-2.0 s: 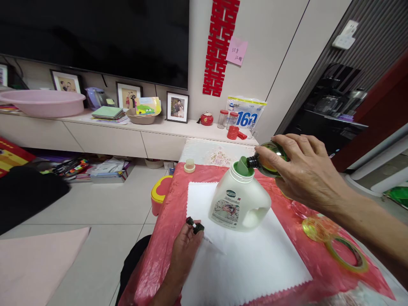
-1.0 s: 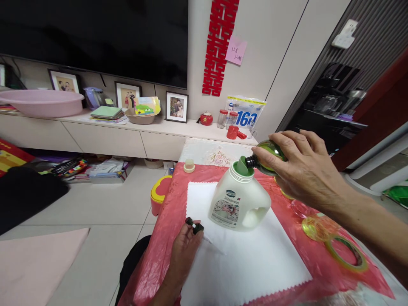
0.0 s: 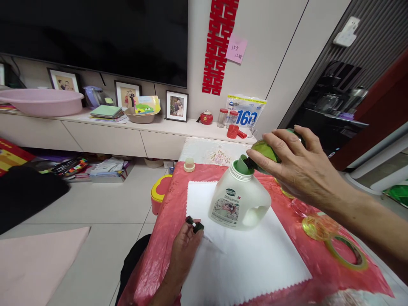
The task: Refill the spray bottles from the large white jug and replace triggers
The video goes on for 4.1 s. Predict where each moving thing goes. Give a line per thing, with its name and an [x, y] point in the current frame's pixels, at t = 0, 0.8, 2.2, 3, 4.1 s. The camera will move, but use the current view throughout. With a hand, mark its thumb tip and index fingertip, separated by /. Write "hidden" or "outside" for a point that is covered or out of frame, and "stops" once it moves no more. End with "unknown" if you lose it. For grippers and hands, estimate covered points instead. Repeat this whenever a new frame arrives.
right hand: [278, 156]/[257, 152] [273, 156]/[255, 154] [271, 155]/[254, 153] [269, 156]/[251, 155] [266, 156]/[253, 154]

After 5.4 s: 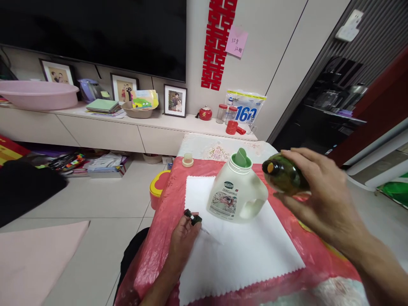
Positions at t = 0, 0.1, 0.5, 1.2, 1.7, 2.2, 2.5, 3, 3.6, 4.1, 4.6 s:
dark green pump bottle: [284, 174] [278, 198] [245, 241] [236, 243] [235, 244] [234, 243] [235, 243] [237, 244] stops
black pump head with tube: [193, 218] [192, 218] [191, 216] [179, 211] [206, 218] [211, 219] [215, 222] [220, 223] [224, 228] stops
left hand: [201, 222]/[197, 215] [201, 222]/[197, 215] [200, 221]/[196, 214] [190, 217]/[185, 207] [220, 230]/[212, 213] [220, 230]/[217, 212] [224, 233]/[221, 214] [228, 234]/[225, 217] [233, 240]/[231, 222] [237, 238]/[232, 223] [238, 237]/[232, 225]
right hand: [278, 185]/[280, 157] [268, 210]/[277, 176] [240, 254]/[246, 220] [235, 257]/[237, 225] [235, 257]/[236, 226] [234, 258]/[236, 227] [234, 256]/[237, 226] [234, 255]/[238, 225] [233, 252]/[238, 226] stops

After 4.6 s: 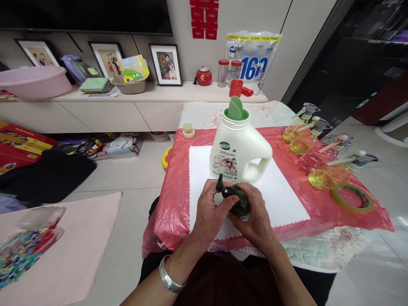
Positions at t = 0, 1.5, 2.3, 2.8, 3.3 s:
left hand: [236, 195]/[231, 185] [236, 200]/[232, 182] [242, 198]/[219, 174] [239, 198]/[222, 176] [243, 196]/[234, 187]

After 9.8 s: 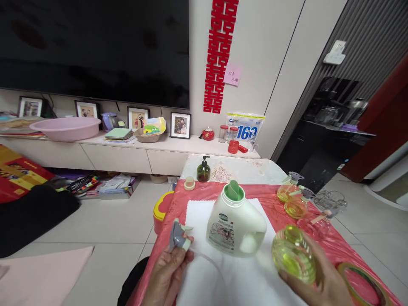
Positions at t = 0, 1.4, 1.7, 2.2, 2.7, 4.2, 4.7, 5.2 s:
ribbed yellow spray bottle: [294, 255] [262, 188] [262, 187] [262, 186] [262, 184] [262, 180] [261, 179] [260, 176]
gray spray trigger with tube: [180, 237] [185, 250] stops
left hand: [184, 246]/[183, 236] [188, 259]/[190, 250] stops
right hand: [284, 253]/[294, 226] [282, 195]/[261, 174] [283, 192]/[261, 174] [283, 191]/[261, 172] [284, 188]/[261, 171] [282, 181]/[258, 166] [282, 182]/[256, 167] [272, 175]/[254, 169]

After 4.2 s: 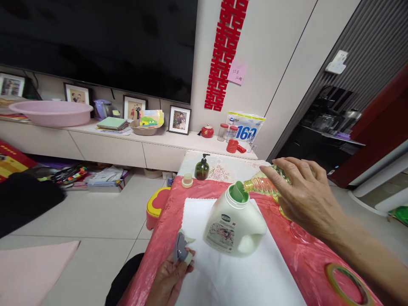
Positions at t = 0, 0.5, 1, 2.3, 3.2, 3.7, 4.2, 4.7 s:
ribbed yellow spray bottle: [268, 183] [267, 181] [267, 178] [252, 292] outside outside outside outside
gray spray trigger with tube: [182, 248] [182, 249] [183, 249] [171, 242] [190, 268] [193, 270] [193, 268] [198, 268]
left hand: [185, 260]/[187, 249] [185, 260]/[187, 248] [185, 260]/[187, 249] [176, 247]/[175, 247] [202, 286]/[197, 269] [204, 295]/[201, 274] stops
right hand: [287, 184]/[265, 168] [287, 186]/[263, 169] [280, 178]/[261, 171] [255, 300]/[251, 267] outside/[225, 276] outside/[224, 278] outside/[223, 280] outside/[221, 284]

